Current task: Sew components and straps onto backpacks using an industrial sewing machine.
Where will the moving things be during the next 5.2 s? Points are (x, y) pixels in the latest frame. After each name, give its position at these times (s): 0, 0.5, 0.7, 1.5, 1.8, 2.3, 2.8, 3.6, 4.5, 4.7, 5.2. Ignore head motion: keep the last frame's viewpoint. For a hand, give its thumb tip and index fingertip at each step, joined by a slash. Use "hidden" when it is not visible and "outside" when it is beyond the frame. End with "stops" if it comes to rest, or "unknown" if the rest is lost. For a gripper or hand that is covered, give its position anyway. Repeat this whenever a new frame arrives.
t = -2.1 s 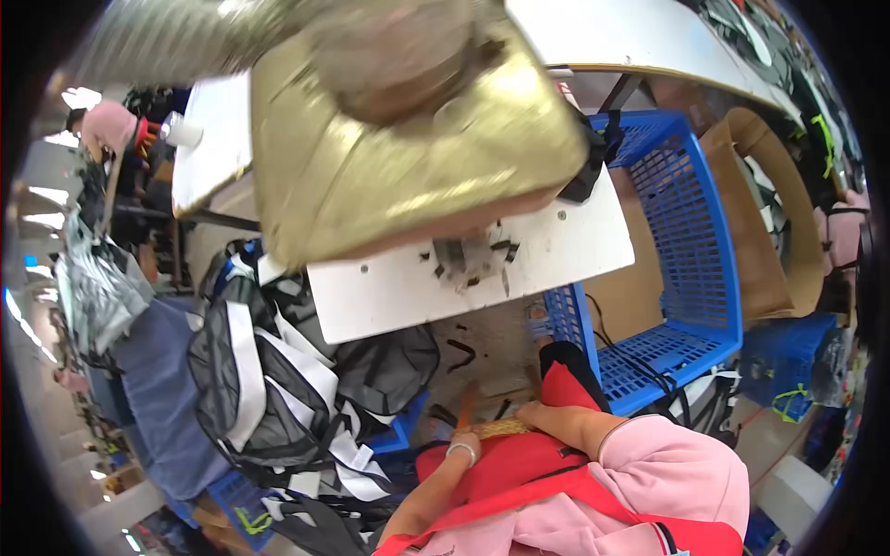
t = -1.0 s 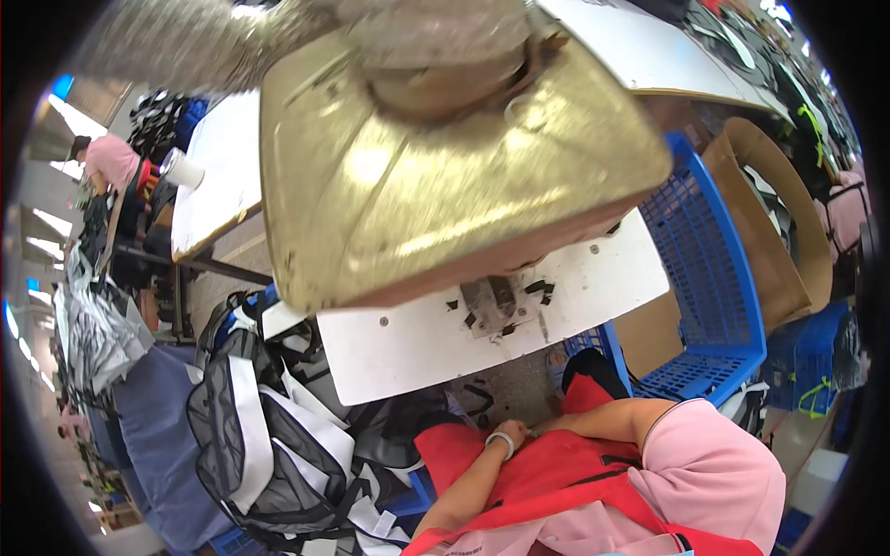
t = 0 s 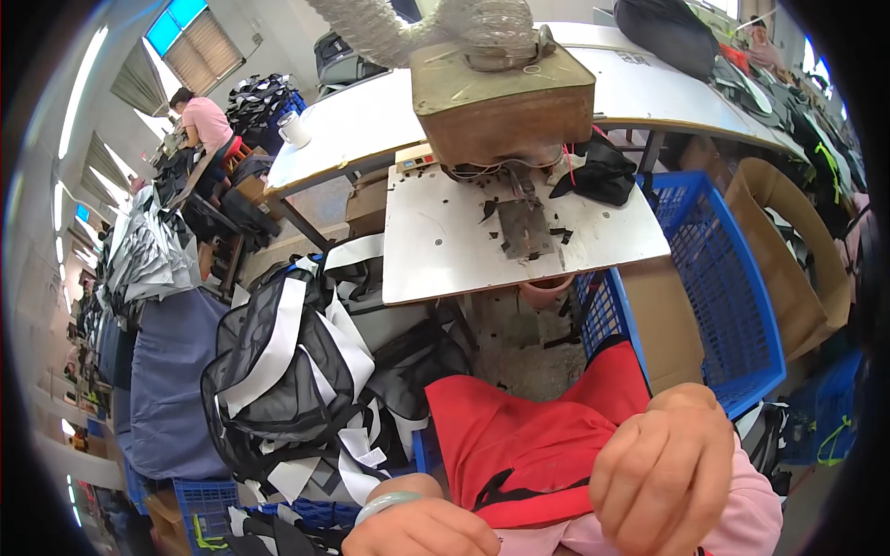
grey and black backpack panel with white lining: (278, 361) (278, 361) (278, 361) (278, 361) (278, 361) (278, 361) (278, 361) (282, 348) (433, 405) (408, 408) (427, 432)
left hand: outside outside outside (446, 465)/(459, 452) (466, 445)/(466, 434) (297, 439)/(294, 432) (282, 357)/(261, 340) (271, 359)/(269, 360) (578, 428)/(566, 436) (593, 426)/(599, 410) (352, 357)/(353, 351)
right hand: outside outside (425, 434)/(420, 428) (452, 447)/(454, 445) (449, 449)/(446, 448) (452, 442)/(448, 439) (461, 430)/(458, 431) (464, 424)/(461, 427) (399, 376)/(382, 348) (389, 386)/(371, 388) (482, 486)/(462, 499)

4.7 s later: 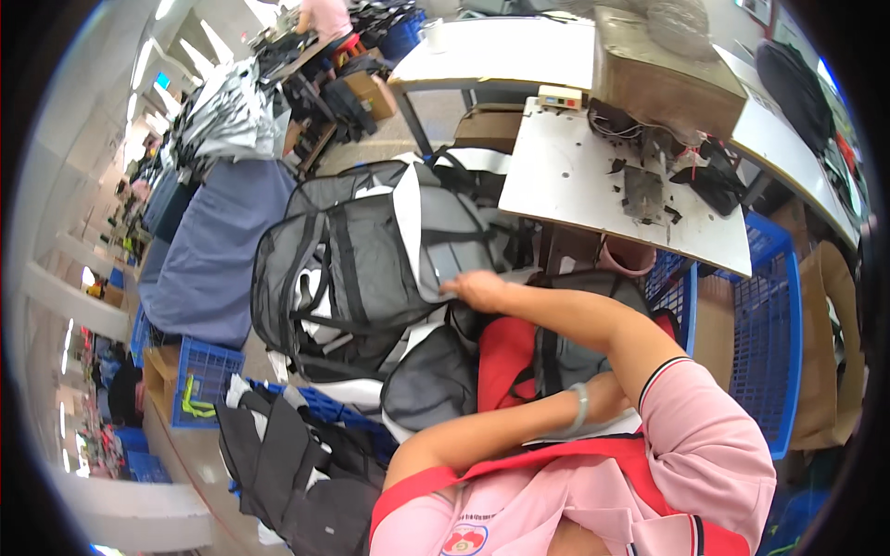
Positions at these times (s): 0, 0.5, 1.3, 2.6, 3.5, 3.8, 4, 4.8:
grey and black backpack panel with white lining: (480, 320) (488, 350) (541, 340) (611, 342) (615, 290) (622, 261) stops
left hand: (648, 396)/(656, 385) (439, 254)/(440, 249) (523, 292)/(521, 286) (631, 293)/(632, 284) (644, 242)/(646, 238) (646, 201)/(641, 200) stops
right hand: (464, 294)/(444, 291) (527, 420)/(501, 428) (571, 401)/(545, 380) (641, 317)/(639, 307) (664, 232)/(661, 231) (664, 202)/(660, 207) (663, 193)/(659, 197) (669, 237)/(677, 199)

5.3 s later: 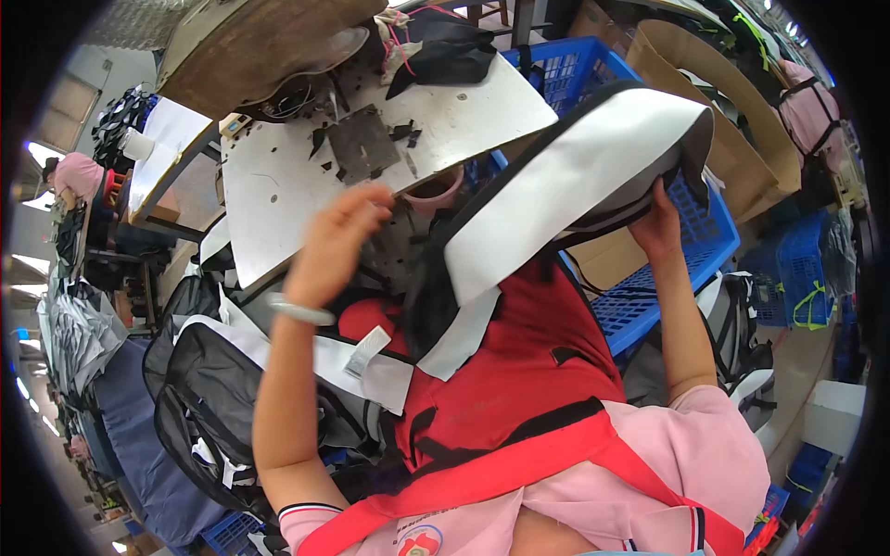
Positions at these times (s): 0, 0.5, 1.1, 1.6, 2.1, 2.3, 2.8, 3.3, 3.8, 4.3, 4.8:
grey and black backpack panel with white lining: (556, 195) (485, 258) (474, 242) (526, 265) (477, 251) (464, 238) (452, 207) (438, 197) (474, 223) (550, 275) (522, 221)
grey and black backpack panel with white lining: (236, 403) (236, 403) (236, 403) (236, 403) (236, 403) (236, 403) (236, 403) (236, 403) (236, 403) (236, 403) (291, 392)
left hand: (375, 206)/(387, 194) (465, 275)/(464, 250) (484, 262)/(466, 228) (462, 281)/(465, 259) (374, 200)/(386, 194) (358, 183)/(370, 187) (347, 144)/(355, 150) (336, 131)/(344, 132) (306, 157)/(315, 155) (412, 228)/(414, 219) (431, 352)/(421, 345)
right hand: (661, 186)/(636, 171) (599, 216)/(590, 212) (501, 225)/(501, 214) (488, 231)/(491, 215) (387, 192)/(394, 179) (393, 178)/(401, 169) (374, 137)/(383, 131) (359, 119)/(368, 115) (438, 111)/(411, 79) (612, 182)/(617, 178) (588, 120)/(596, 109)

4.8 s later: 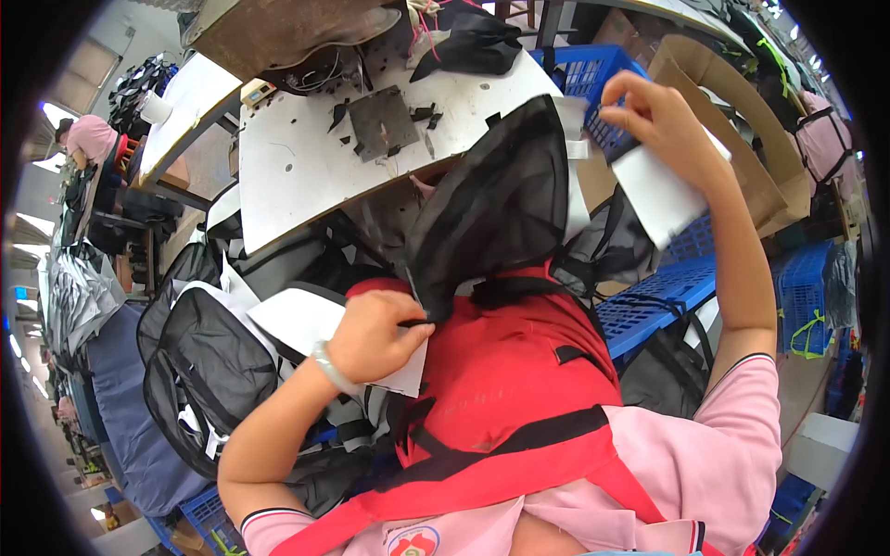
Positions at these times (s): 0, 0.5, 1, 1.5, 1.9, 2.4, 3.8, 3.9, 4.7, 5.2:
grey and black backpack panel with white lining: (535, 208) (684, 279) (573, 178) (485, 117) (482, 106) (558, 115) (820, 350) (805, 336) (754, 377) (758, 375)
grey and black backpack panel with white lining: (285, 361) (431, 349) (353, 305) (346, 267) (348, 259) (331, 287) (385, 266) (386, 269) (358, 269) (354, 275)
left hand: (433, 331)/(423, 323) (570, 226)/(556, 221) (401, 170)/(405, 177) (364, 120)/(372, 126) (361, 114)/(369, 119) (306, 150)/(316, 150) (462, 255)/(457, 249) (464, 261)/(458, 255) (468, 272)/(461, 266) (474, 284)/(468, 278)
right hand: (608, 117)/(617, 107) (537, 357)/(522, 275) (499, 166)/(496, 163) (439, 105)/(450, 107) (434, 100)/(444, 104) (511, 91)/(515, 85) unknown

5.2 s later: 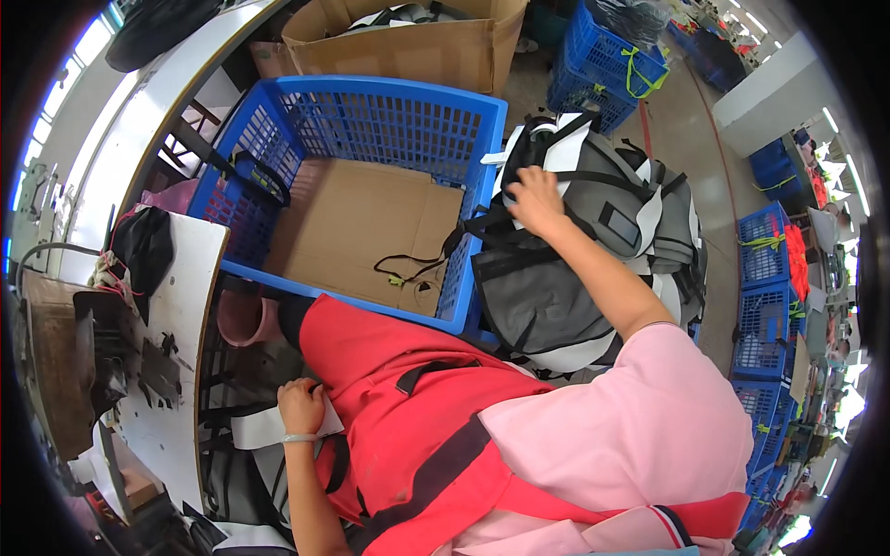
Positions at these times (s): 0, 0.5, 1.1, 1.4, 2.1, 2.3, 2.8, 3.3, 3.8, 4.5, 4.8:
grey and black backpack panel with white lining: (591, 195) (549, 210) stops
grey and black backpack panel with white lining: (264, 459) (269, 464) (264, 470) (262, 462) (284, 473) (299, 471) (295, 443) (269, 487) (272, 466) (211, 379) (216, 373)
thin black cord: (410, 267) (410, 267) (409, 274) (420, 260) (452, 256) hidden hidden hidden hidden hidden hidden
left hand: (321, 388)/(315, 387) (326, 388)/(321, 387) (326, 389)/(320, 388) (331, 389)/(325, 389) (344, 380)/(338, 382) (375, 383)/(369, 380) (330, 518)/(312, 523) (285, 505)/(288, 487) (265, 466)/(256, 444) (153, 409)/(155, 397) (153, 399)/(154, 389)
right hand: (511, 203)/(511, 188) (534, 299)/(528, 288) (461, 251)/(460, 244) (486, 240)/(492, 242) (336, 323)/(332, 313) (287, 419)/(262, 393) (283, 355)/(284, 350) (231, 265)/(225, 256) (259, 444)/(254, 422) (147, 387)/(155, 374) (147, 378)/(155, 368)

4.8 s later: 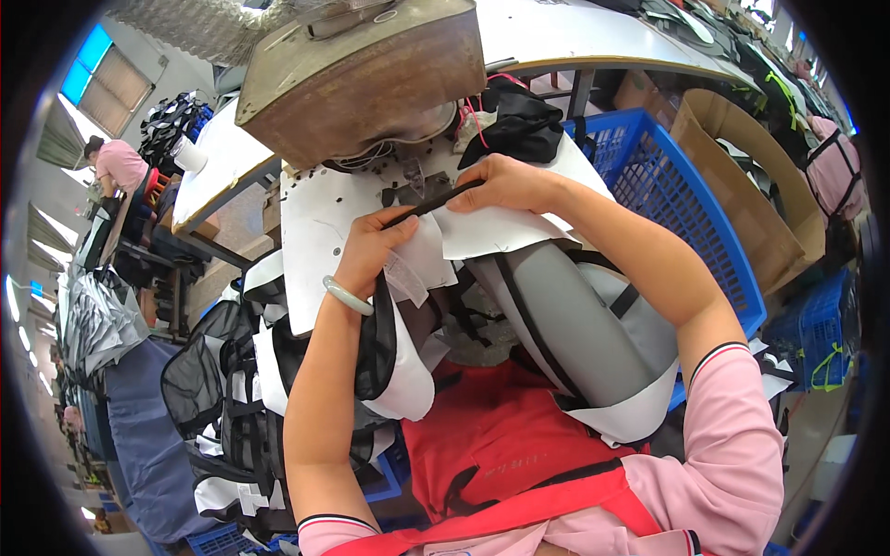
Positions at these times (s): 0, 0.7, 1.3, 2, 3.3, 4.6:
grey and black backpack panel with white lining: (515, 285) (502, 345) (572, 363) (615, 336) (535, 290) (513, 264)
left hand: (414, 222)/(418, 215) (476, 261)/(475, 242) (441, 347)/(449, 319) (537, 337)/(530, 335) (429, 252)/(434, 245) (395, 210)/(394, 203)
right hand: (452, 209)/(453, 209) (527, 289)/(468, 266) (740, 255)/(733, 235) (725, 268)/(723, 249) (507, 247)/(499, 228) (487, 187)/(475, 162)

